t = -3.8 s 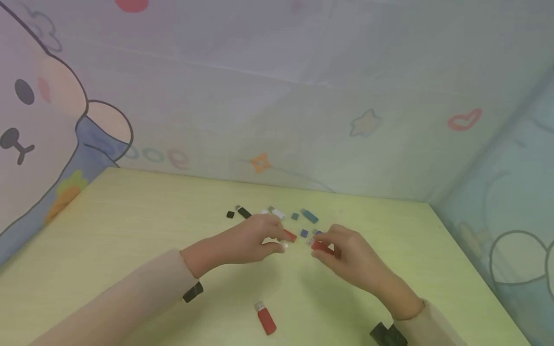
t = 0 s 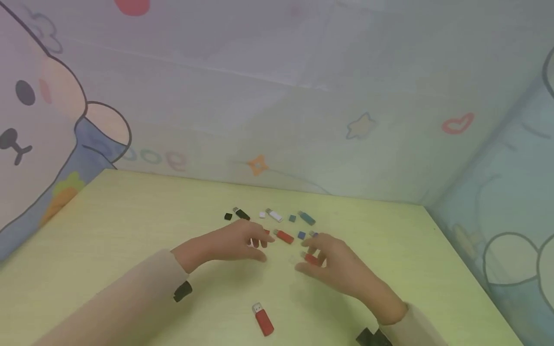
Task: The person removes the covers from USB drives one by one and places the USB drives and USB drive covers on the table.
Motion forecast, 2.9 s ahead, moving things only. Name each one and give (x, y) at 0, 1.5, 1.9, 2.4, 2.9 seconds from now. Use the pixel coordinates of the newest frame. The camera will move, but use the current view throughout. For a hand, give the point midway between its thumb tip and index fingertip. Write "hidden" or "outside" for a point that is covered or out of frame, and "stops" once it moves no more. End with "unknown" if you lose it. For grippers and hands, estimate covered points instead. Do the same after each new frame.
red USB drive: (263, 320) (262, 317) (263, 315) (267, 304) (272, 295)
clear USB cover: (257, 307) (257, 306) (255, 308) (258, 298) (258, 290)
left hand: (269, 248) (256, 303) (255, 303) (257, 295) (260, 288)
right hand: (295, 252) (262, 316) (264, 313) (266, 301) (262, 292)

